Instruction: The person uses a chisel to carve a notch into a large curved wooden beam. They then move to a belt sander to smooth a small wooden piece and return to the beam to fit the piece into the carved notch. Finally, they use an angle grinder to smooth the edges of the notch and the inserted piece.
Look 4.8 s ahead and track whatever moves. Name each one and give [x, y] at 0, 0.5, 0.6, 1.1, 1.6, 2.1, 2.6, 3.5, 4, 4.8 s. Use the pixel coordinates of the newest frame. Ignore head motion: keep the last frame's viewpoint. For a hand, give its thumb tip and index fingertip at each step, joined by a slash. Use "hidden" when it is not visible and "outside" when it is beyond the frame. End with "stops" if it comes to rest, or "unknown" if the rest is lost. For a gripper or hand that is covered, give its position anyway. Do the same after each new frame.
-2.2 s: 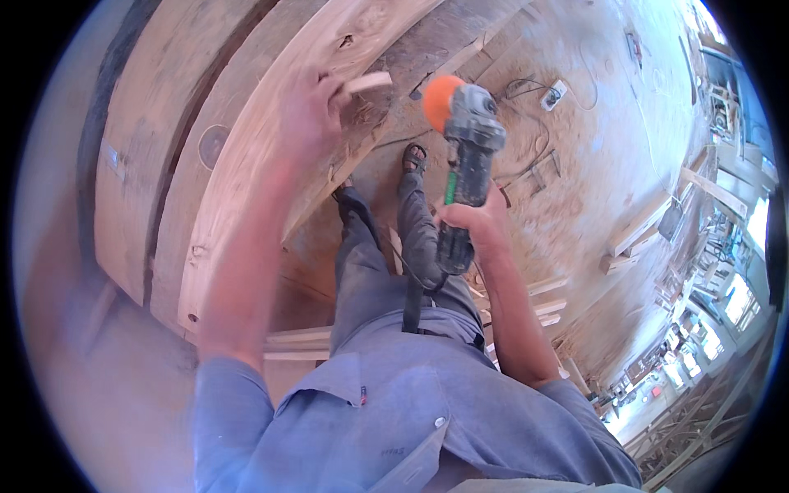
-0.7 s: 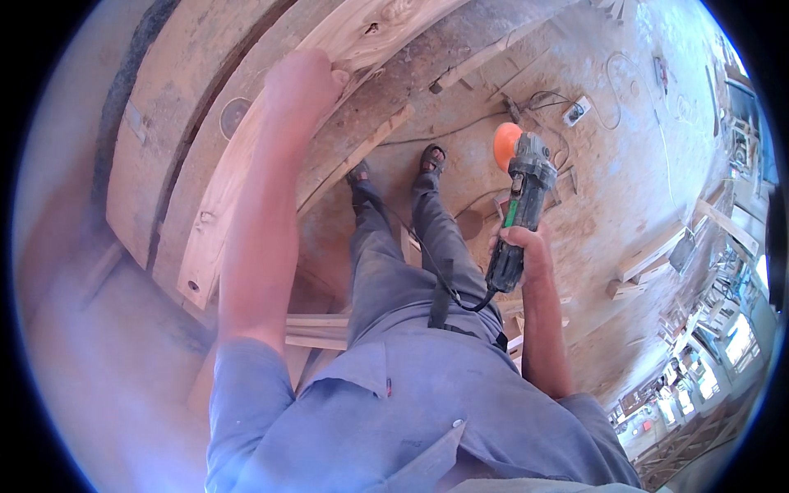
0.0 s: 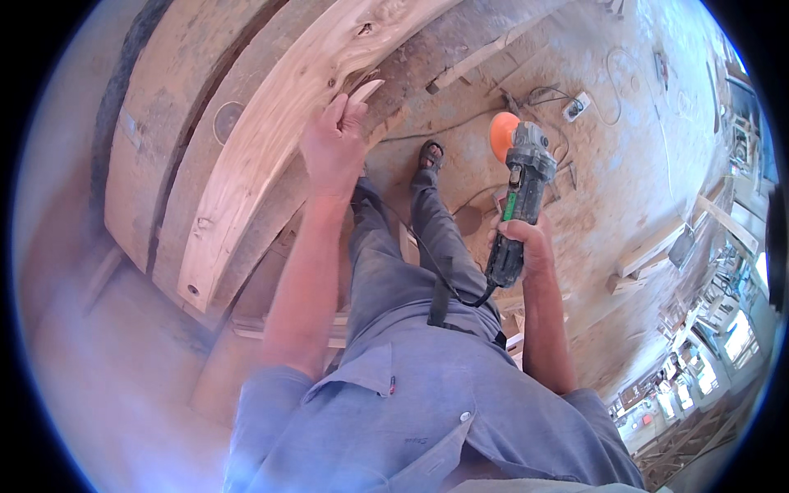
angle grinder with orange disc: [521, 195] [527, 181] [527, 179] [526, 171] [525, 169] stops
left hand: [359, 106]/[343, 96] [346, 103]/[335, 109] [346, 101]/[334, 108] [347, 91]/[342, 93] [353, 90]/[350, 87] [354, 90]/[352, 85] [352, 92]/[347, 85] [354, 88]/[358, 80] stops
right hand: [506, 226]/[504, 201] [514, 214]/[508, 192] [513, 214]/[512, 195] [517, 209]/[511, 189] [514, 208]/[508, 187] [513, 209]/[506, 188] [512, 206]/[508, 186] [518, 204]/[508, 185] stops

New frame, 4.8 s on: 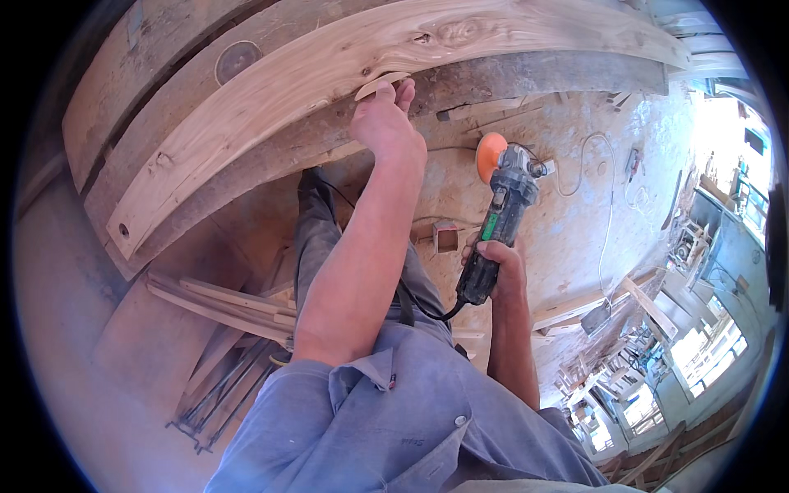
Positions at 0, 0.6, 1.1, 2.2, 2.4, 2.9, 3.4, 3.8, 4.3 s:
angle grinder with orange disc: [503, 214] [494, 218] [479, 219] [469, 206] [463, 187] [440, 152] [449, 155] [444, 144] [461, 155]
small curved wooden piece: [381, 83] [359, 104] [393, 76] [450, 66] [449, 69] [428, 60] [433, 63] [427, 60] [436, 65]
left hand: [382, 82]/[385, 79] [352, 103]/[356, 101] [381, 68]/[390, 55] [422, 59]/[437, 48] [420, 60]/[440, 50] [412, 61]/[427, 51] stops
right hand: [487, 245]/[480, 231] [478, 250]/[471, 235] [459, 250]/[457, 232] [435, 237]/[443, 213] [420, 221]/[439, 195] [399, 189]/[419, 168] [408, 187]/[429, 167] [403, 178]/[425, 160] [420, 181]/[439, 166]

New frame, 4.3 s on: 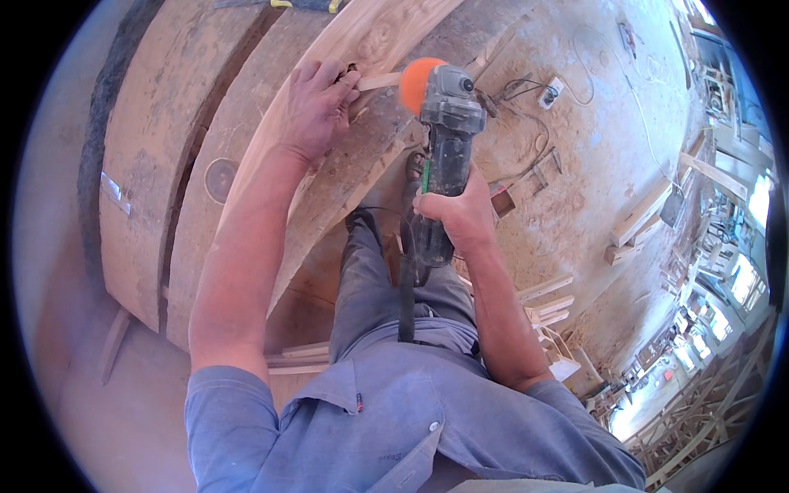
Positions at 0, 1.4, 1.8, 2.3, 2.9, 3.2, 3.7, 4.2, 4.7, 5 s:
angle grinder with orange disc: [446, 152] [444, 146] [422, 145] [426, 146] [478, 172] [492, 184] [523, 180] [530, 181] stops
small curved wooden piece: [376, 81] [375, 81] [365, 82] [366, 81] [379, 79] [366, 87] [355, 140] [357, 133] [345, 121] [346, 121]
left hand: [351, 94]/[358, 75] [351, 93]/[358, 74] [354, 94]/[358, 76] [352, 93]/[359, 75] [354, 93]/[360, 77] [357, 111]/[355, 93] [377, 149]/[373, 149] [369, 116]/[376, 119] [333, 115]/[353, 121] [331, 121]/[346, 118]
right hand: [420, 199]/[434, 170] [418, 195]/[433, 166] [401, 198]/[417, 170] [404, 199]/[421, 171] [453, 210]/[465, 189] [473, 223]/[480, 200] [507, 219]/[509, 197] [522, 217]/[519, 203] stops

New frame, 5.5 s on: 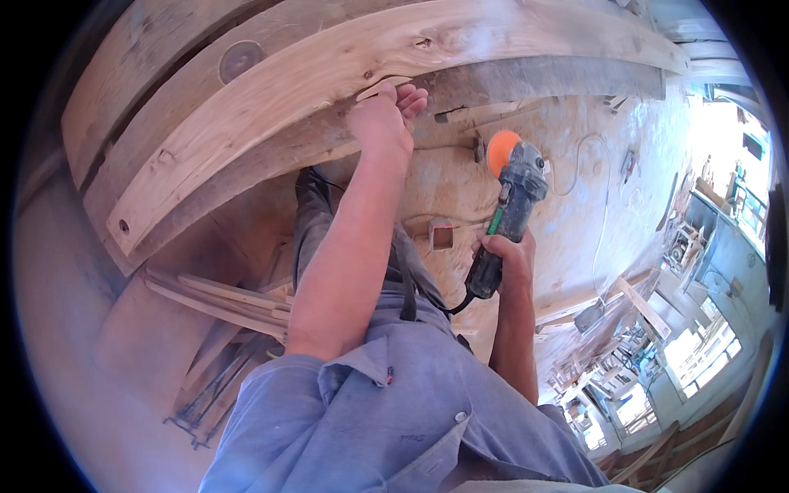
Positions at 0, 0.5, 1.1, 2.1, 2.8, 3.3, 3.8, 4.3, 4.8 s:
angle grinder with orange disc: [510, 211] [515, 205] [512, 205] [509, 206] [513, 197] [512, 198] [505, 209] [483, 220] [460, 202]
small curved wooden piece: [383, 85] [385, 85] [388, 84] [386, 84] [391, 86] [390, 85] [391, 123] [347, 123] [420, 60]
left hand: [386, 82]/[395, 84] [387, 82]/[399, 84] [390, 82]/[404, 84] [392, 80]/[408, 87] [395, 82]/[414, 87] [390, 80]/[412, 83] [393, 121]/[407, 122] [346, 130]/[354, 122] [404, 51]/[399, 50]
right hand: [491, 237]/[494, 226] [496, 232]/[499, 221] [492, 235]/[494, 223] [489, 234]/[492, 223] [495, 226]/[497, 214] [495, 225]/[495, 213] [489, 235]/[489, 223] [464, 247]/[462, 236] [431, 232]/[441, 216]

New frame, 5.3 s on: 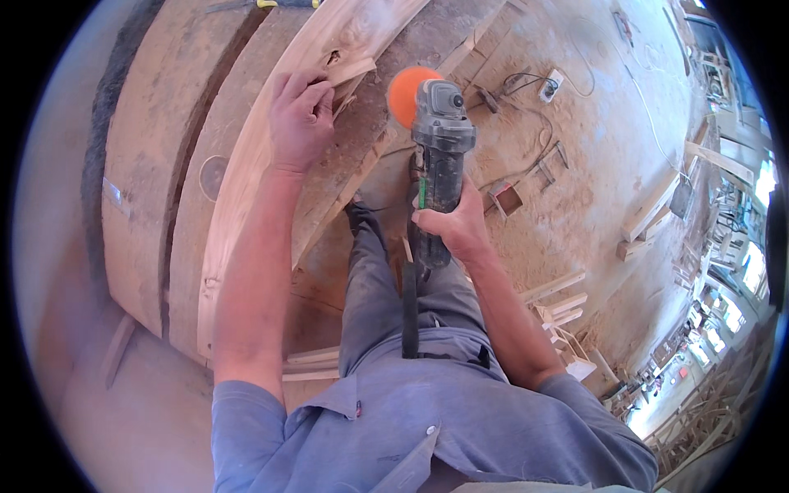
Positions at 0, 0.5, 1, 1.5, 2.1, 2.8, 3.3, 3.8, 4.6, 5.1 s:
angle grinder with orange disc: [440, 164] [409, 144] [420, 145] [403, 142] [411, 138] [437, 136] [497, 179] [519, 171] [528, 159] [542, 147]
small curved wooden piece: [350, 70] [344, 75] [352, 69] [341, 73] [348, 71] [355, 68] [311, 154] [287, 151] [274, 146] [337, 122]
left hand: [330, 90]/[332, 85] [325, 92]/[333, 87] [324, 94]/[331, 88] [334, 93]/[334, 87] [327, 95]/[331, 89] [332, 95]/[335, 88] [327, 172]/[315, 170] [315, 150]/[314, 150] [289, 139]/[285, 158] [337, 119]/[335, 127]
right hand: [418, 213]/[428, 178] [388, 194]/[407, 159] [392, 191]/[407, 157] [380, 191]/[395, 156] [382, 185]/[398, 151] [408, 184]/[421, 155] [479, 217]/[485, 193] [506, 208]/[508, 184] [516, 198]/[516, 176] [534, 183]/[533, 165]

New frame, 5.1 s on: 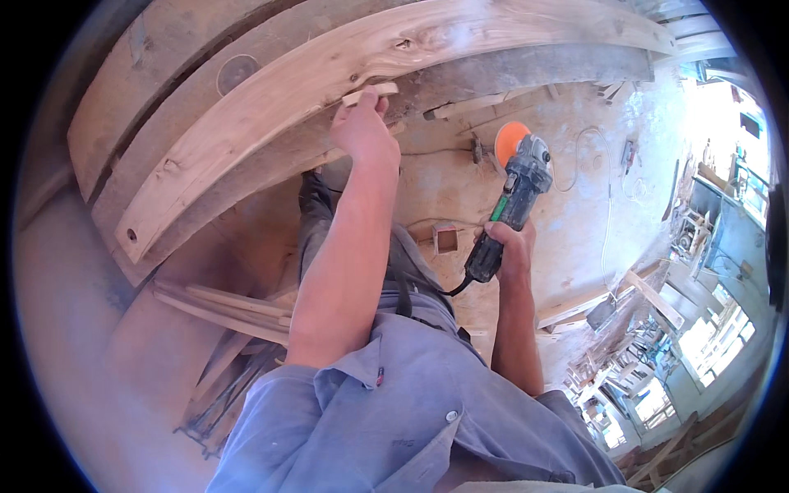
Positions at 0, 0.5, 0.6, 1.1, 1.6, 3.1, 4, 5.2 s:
angle grinder with orange disc: [513, 202] [513, 201] [513, 200] [511, 198] [510, 194] [505, 169] [507, 182] [522, 140]
left hand: [372, 90]/[366, 95] [365, 85]/[362, 98] [371, 86]/[367, 95] [376, 86]/[373, 91] [376, 87]/[371, 88] [377, 95]/[373, 92] [361, 93]/[360, 90] [385, 101]/[387, 100]
right hand: [492, 225]/[497, 212] [494, 225]/[498, 211] [492, 224]/[496, 210] [491, 222]/[494, 208] [490, 219]/[495, 204] [485, 196]/[488, 183] [488, 206]/[491, 191] [502, 174]/[507, 150]

